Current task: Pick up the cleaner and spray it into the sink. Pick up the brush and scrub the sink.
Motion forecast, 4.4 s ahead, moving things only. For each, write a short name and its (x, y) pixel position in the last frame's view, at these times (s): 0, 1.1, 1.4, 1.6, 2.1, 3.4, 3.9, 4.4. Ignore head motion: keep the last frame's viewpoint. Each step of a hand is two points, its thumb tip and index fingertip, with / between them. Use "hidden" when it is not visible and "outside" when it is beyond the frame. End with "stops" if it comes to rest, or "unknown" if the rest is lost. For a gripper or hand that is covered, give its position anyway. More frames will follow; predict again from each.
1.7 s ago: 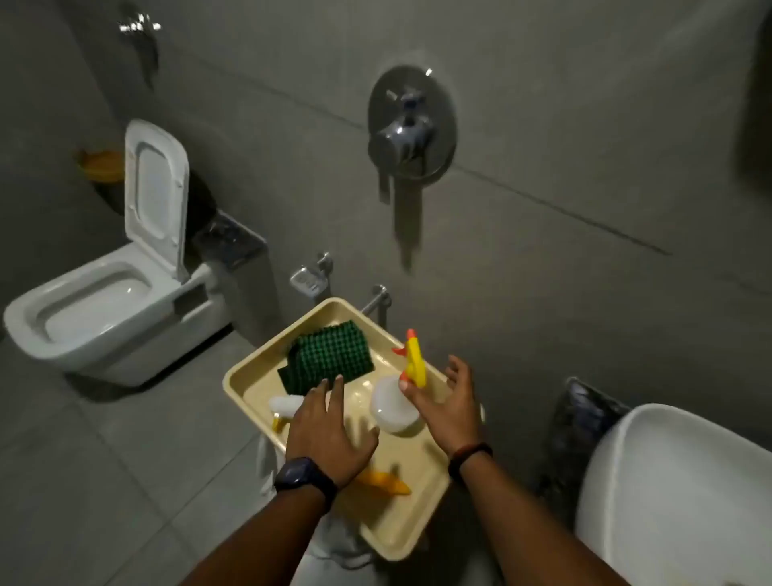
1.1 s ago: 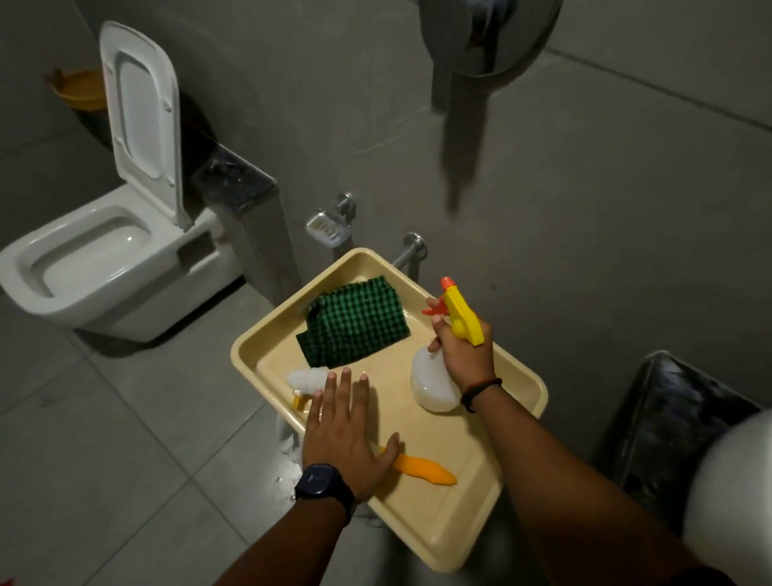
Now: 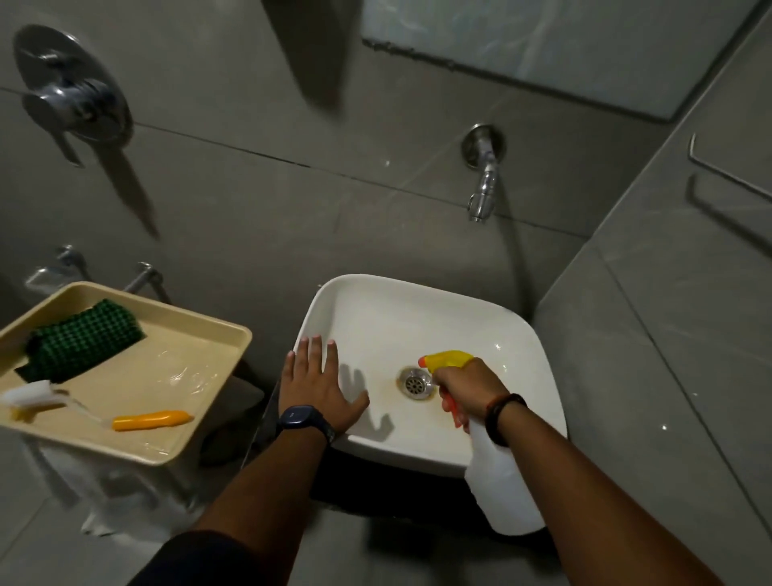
white spray bottle with yellow trigger head: (492, 462) (528, 459) (485, 431) (341, 347) (144, 321) (165, 332) stops
white scrub brush with orange handle: (96, 416) (96, 416) (96, 416) (96, 416) (96, 416) (86, 398) (158, 309) (451, 417)
left hand: (366, 386)/(330, 334) (363, 382)/(324, 331) (366, 382)/(328, 332) (298, 362)/(263, 325) (73, 380)/(16, 358) (68, 381)/(7, 361) (152, 320)/(113, 293) (377, 385)/(338, 335)
right hand: (440, 376)/(419, 362) (479, 344)/(479, 368) (449, 320)/(438, 319) (333, 245)/(325, 221) (134, 265)/(141, 259) (123, 411)/(131, 402) (185, 342)/(199, 353) (460, 411)/(477, 434)

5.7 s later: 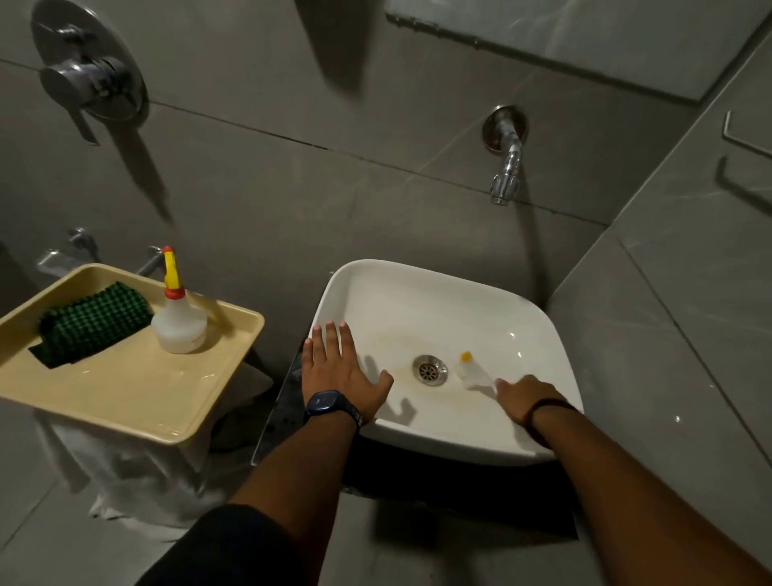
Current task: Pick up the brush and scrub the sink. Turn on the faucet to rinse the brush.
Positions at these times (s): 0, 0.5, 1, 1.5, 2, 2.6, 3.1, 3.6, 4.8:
white scrub brush with orange handle: (490, 383) (426, 354) (453, 402) (393, 353) (449, 376) (491, 371) (399, 366) (421, 375) (545, 290)
left hand: (388, 366)/(341, 318) (378, 362)/(330, 316) (382, 365)/(331, 317) (380, 363)/(331, 315) (383, 363)/(332, 315) (380, 363)/(329, 314) (382, 365)/(330, 317) (378, 365)/(328, 316) (489, 205)/(473, 205)
right hand: (496, 378)/(515, 391) (430, 353)/(442, 371) (475, 390)/(494, 417) (406, 354)/(410, 377) (471, 370)/(484, 396) (496, 367)/(512, 386) (406, 365)/(423, 381) (437, 367)/(454, 390) (551, 305)/(553, 341)

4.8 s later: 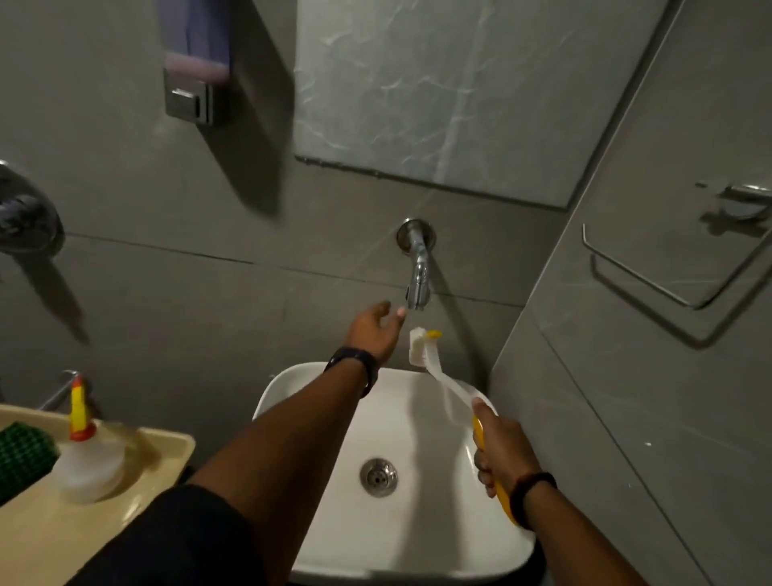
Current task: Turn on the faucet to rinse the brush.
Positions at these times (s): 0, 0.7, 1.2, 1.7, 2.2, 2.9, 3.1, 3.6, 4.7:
white scrub brush with orange handle: (461, 395) (441, 387) (444, 400) (448, 403) (449, 408) (437, 418) (449, 398) (445, 404) (150, 408)
left hand: (405, 311)/(394, 307) (412, 277)/(425, 291) (441, 279)/(427, 282) (439, 282)/(426, 290) (440, 282)/(427, 290) (440, 282)/(425, 292) (441, 283)/(425, 291) (436, 287)/(423, 289) (43, 418)/(14, 427)
right hand: (473, 403)/(480, 442) (457, 394)/(466, 435) (455, 425)/(472, 467) (463, 414)/(475, 463) (464, 411)/(459, 453) (434, 453)/(461, 470) (463, 404)/(461, 452) (441, 424)/(460, 458) (167, 450)/(187, 474)

